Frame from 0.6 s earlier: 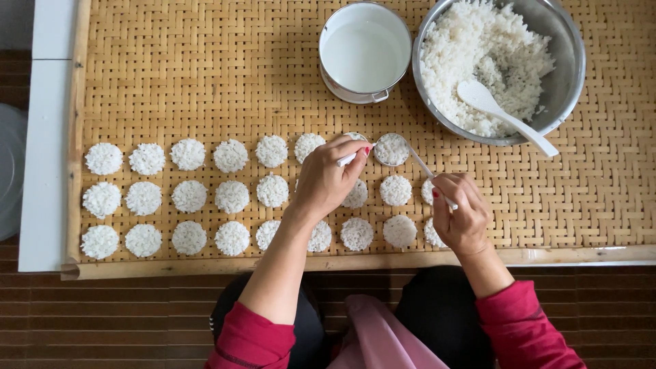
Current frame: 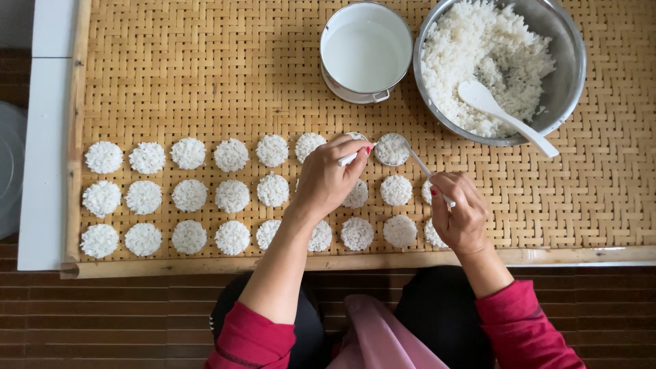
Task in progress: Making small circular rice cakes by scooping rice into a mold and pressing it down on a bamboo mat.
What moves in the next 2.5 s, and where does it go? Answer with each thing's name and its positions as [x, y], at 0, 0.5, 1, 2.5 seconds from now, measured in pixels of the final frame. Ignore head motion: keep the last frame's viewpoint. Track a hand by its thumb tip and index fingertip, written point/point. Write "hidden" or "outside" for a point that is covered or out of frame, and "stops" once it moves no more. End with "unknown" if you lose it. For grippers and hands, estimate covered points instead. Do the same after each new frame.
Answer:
thin white plastic spoon: [426, 171] [426, 174] [425, 179] [420, 187]
right hand: [436, 187]/[431, 179] [435, 190]/[429, 184] [434, 193]/[429, 186] [432, 201]/[425, 197]

